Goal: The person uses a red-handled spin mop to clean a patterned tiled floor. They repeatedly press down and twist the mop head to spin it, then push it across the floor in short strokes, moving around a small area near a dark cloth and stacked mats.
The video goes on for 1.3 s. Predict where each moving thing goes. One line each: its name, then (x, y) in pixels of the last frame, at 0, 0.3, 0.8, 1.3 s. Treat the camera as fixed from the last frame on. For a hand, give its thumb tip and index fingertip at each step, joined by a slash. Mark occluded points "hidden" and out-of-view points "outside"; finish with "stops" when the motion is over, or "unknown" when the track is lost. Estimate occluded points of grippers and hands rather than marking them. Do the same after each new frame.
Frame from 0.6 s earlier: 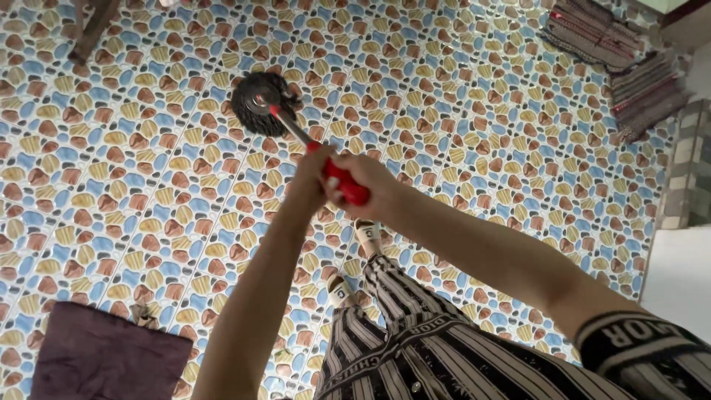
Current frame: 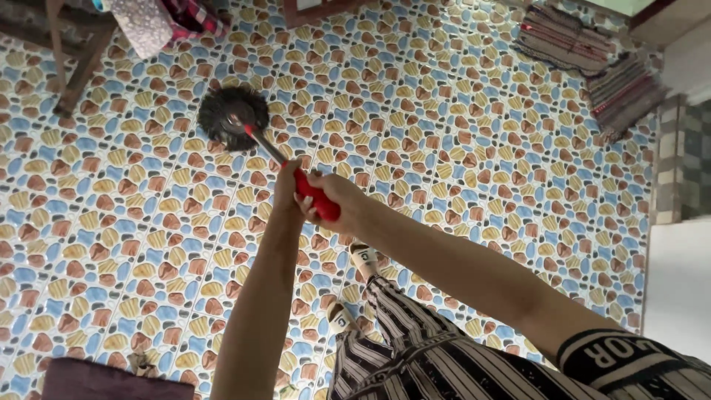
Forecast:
red-handled spin mop: (272, 151) (324, 201) (314, 178) (277, 129)
left hand: (302, 158)/(303, 167) (356, 205)/(357, 217) (336, 191)/(341, 185) (285, 159)/(294, 166)
right hand: (312, 177)/(314, 183) (367, 227)/(357, 223) (328, 201)/(328, 190) (290, 167)/(294, 164)

